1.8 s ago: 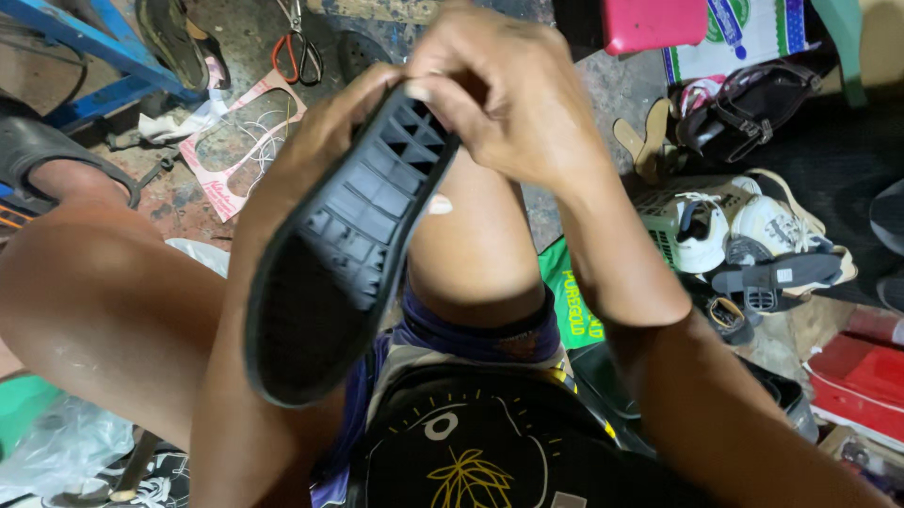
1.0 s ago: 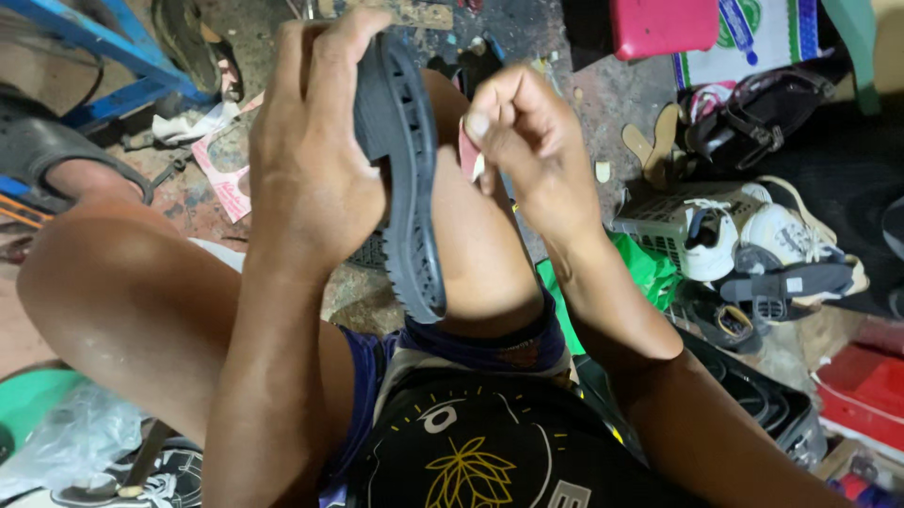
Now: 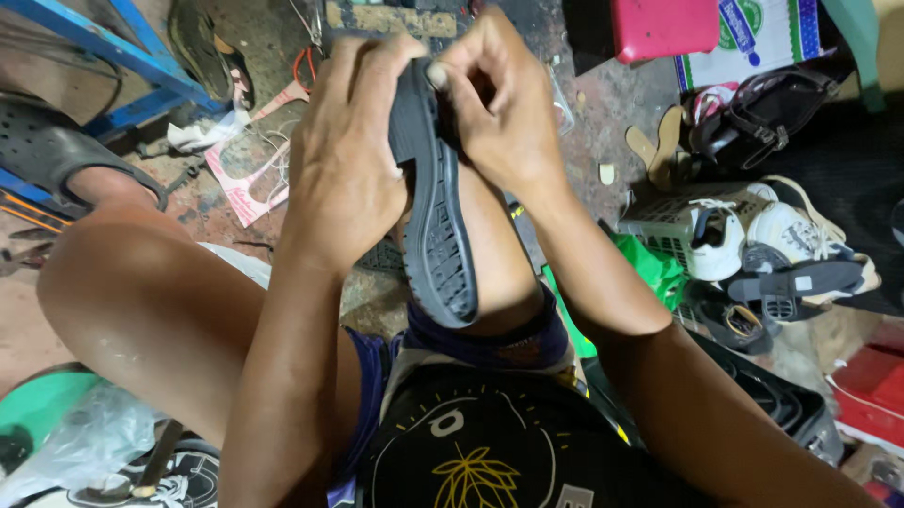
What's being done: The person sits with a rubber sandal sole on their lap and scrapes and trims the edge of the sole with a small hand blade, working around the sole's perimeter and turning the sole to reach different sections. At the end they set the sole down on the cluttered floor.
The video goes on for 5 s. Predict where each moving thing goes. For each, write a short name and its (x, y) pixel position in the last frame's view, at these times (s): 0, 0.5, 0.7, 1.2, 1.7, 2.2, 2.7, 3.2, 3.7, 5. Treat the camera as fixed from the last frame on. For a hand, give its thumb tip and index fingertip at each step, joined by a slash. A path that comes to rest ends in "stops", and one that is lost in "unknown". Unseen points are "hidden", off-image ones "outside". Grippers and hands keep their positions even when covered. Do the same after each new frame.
black rubber heeled sandal sole: (432, 190) (427, 190) (425, 181) (426, 179) (421, 177) (418, 189) (414, 168) (416, 190) (409, 182) (412, 169)
small reddish scraping blade: (442, 93) (434, 93) (448, 80) (446, 177) (439, 167) (427, 105) (402, 61) (425, 94) (405, 75) (434, 163)
left hand: (403, 122)/(403, 47) (400, 123)/(403, 51) (369, 132)/(375, 44) (387, 130)/(362, 41) (370, 130)/(366, 36) (391, 116)/(386, 43) (376, 113)/(358, 18) (366, 127)/(379, 40) (362, 132)/(369, 36) (373, 130)/(353, 30)
right hand: (447, 76)/(455, 78) (436, 68)/(443, 77) (452, 38)/(464, 39) (454, 152)/(462, 157) (444, 143)/(452, 149) (434, 85)/(438, 91) (408, 27)/(420, 35) (424, 76)/(431, 76) (405, 47)/(420, 47) (441, 142)/(443, 146)

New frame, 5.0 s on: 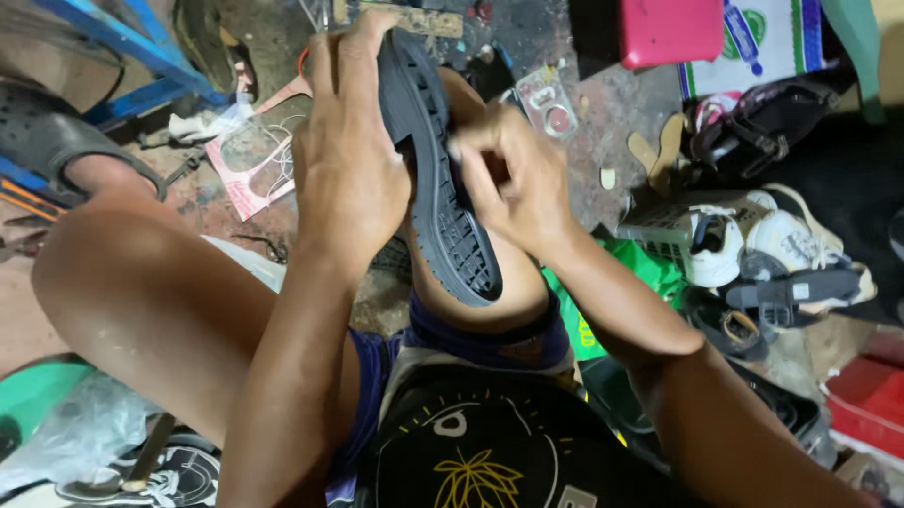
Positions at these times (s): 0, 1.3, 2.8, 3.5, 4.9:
black rubber heeled sandal sole: (434, 167) (432, 144) (415, 137) (438, 110) (422, 103)
small reddish scraping blade: (455, 161) (496, 20) (465, 194) hidden (452, 143)
left hand: (394, 126)/(382, 21) (398, 97)/outside (393, 117)/(359, 31) (461, 117)/(350, 12) (428, 70)/(352, 0)
right hand: (462, 139)/(464, 144) outside/(513, 1) (471, 192)/(480, 191) (471, 132)/(478, 129) (464, 134)/(471, 135)

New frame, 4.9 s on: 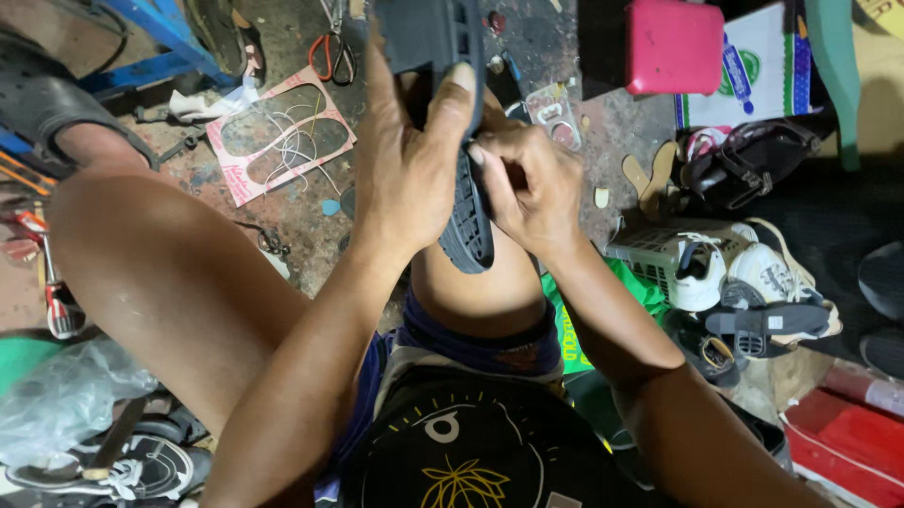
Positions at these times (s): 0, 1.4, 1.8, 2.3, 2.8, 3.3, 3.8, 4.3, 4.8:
black rubber heeled sandal sole: (452, 106) (472, 112) (465, 95) (476, 77) (472, 85) (462, 85) (448, 71) (453, 69) (461, 60)
small reddish scraping blade: (472, 148) hidden (495, 215) (489, 195) (484, 175) (478, 154) (521, 92) (472, 170) (493, 138)
left hand: (464, 75)/outside (482, 92)/(408, 17) (462, 90)/(403, 9) (480, 55)/(431, 8) (482, 56)/outside (473, 66)/outside (442, 79)/outside (459, 71)/outside (463, 100)/outside
right hand: (484, 141)/(492, 143) (491, 142)/(494, 141) (503, 197)/(504, 198) (494, 134)/(497, 140) (485, 111)/(491, 113) (485, 145)/(492, 152) (540, 69)/(554, 71) (478, 153)/(485, 156) (504, 113)/(516, 117)

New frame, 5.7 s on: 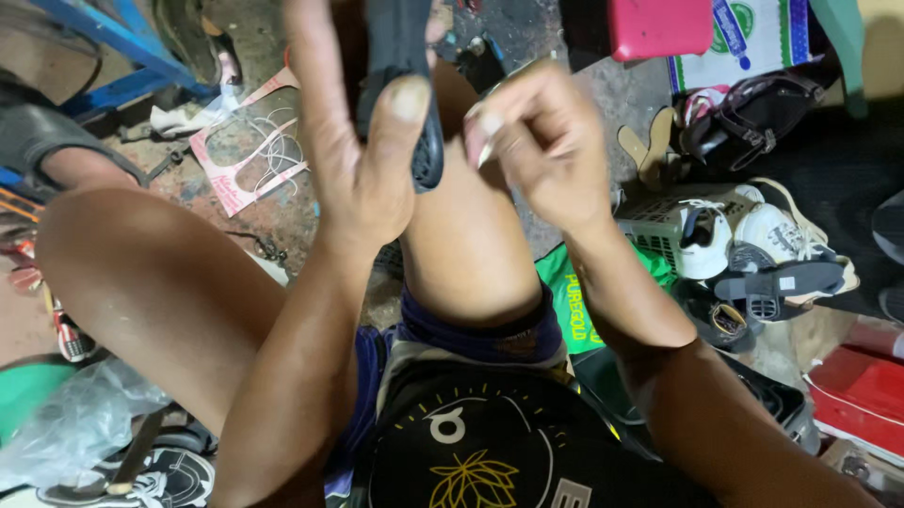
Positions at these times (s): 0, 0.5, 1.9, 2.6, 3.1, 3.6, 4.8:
black rubber heeled sandal sole: (401, 49) (431, 58) (407, 67) (427, 73) (476, 126) (413, 180) (390, 215)
small reddish scraping blade: (476, 141) (457, 100) (478, 163) hidden hidden hidden (489, 129)
left hand: (402, 108)/(320, 2) (426, 112)/outside (463, 217)/(425, 140) (476, 207)/(432, 99) (477, 201)/(420, 92) (472, 177)/(469, 124) (463, 147)/(477, 116)
right hand: (493, 113)/(494, 112) (459, 93)/(474, 102) (480, 148)/(493, 151) (495, 136)/(504, 135) (504, 146)/(523, 106) (490, 109)/(500, 104) (498, 100)/(506, 107)

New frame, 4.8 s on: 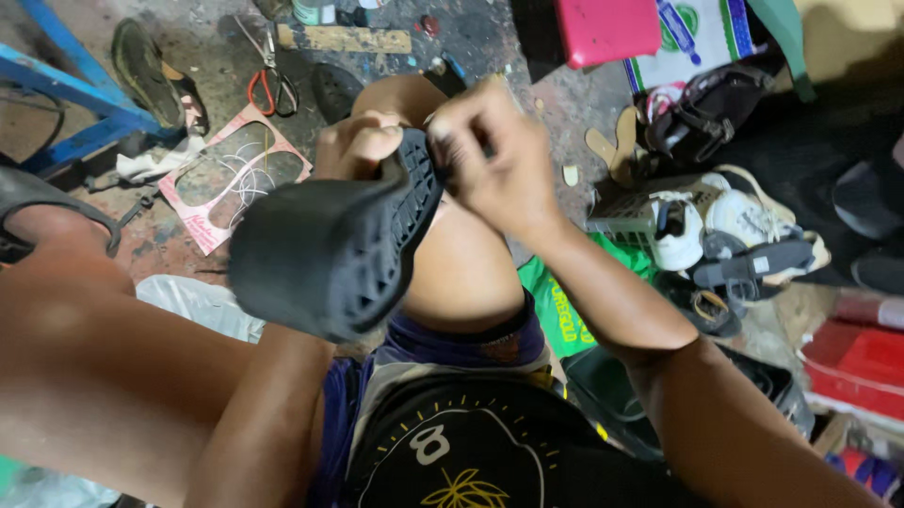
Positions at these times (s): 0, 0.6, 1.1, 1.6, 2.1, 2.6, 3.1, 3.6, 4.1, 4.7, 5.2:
black rubber heeled sandal sole: (346, 237) (386, 258) (285, 131) (284, 116) (300, 99) (317, 106) (289, 100) (408, 296) (393, 285) (439, 294) (437, 294)
small reddish scraping blade: (436, 144) (433, 148) (426, 135) (443, 164) (433, 148) (454, 118) (407, 116) (437, 175) (430, 177) (450, 192) (436, 191)
left hand: (414, 163)/(420, 133) (420, 180)/(418, 142) (429, 211)/(387, 113) (443, 210)/(397, 108) (437, 207)/(392, 119) (439, 209)/(392, 105) (437, 201)/(375, 95) (437, 181)/(393, 112) (427, 176)/(386, 137) (421, 183)/(409, 177) (414, 177)/(410, 170)
right hand: (443, 115)/(451, 122) (440, 131)/(454, 134) (428, 105)/(437, 118) (439, 140)/(452, 143) (442, 136)/(447, 132) (448, 85)/(458, 89) (414, 97)/(422, 98) (439, 149)/(452, 152) (424, 141)/(443, 146) (460, 175)/(463, 178) (443, 182)/(450, 181)

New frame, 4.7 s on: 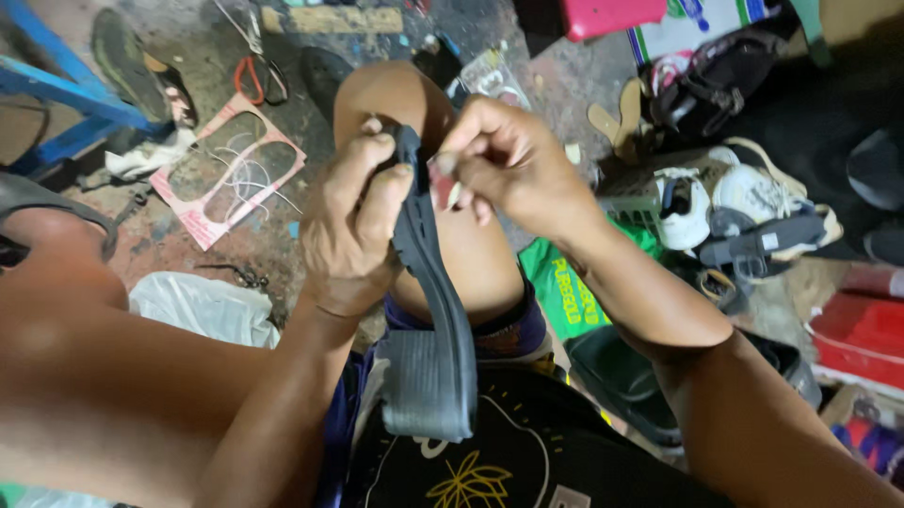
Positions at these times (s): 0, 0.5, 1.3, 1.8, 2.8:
black rubber heeled sandal sole: (435, 289) (432, 289) (427, 283) (393, 257) (129, 141)
small reddish scraping blade: (444, 183) (429, 183) (424, 167) (408, 109) (474, 102)
left hand: (414, 176)/(399, 172) (405, 169)/(400, 164) (398, 166)/(390, 151) (415, 152)/(375, 92) (358, 205)/(273, 70)
right hand: (454, 165)/(457, 168) (436, 173)/(443, 172) (432, 152)/(447, 153) (411, 81)/(421, 79) (472, 53)/(483, 59)

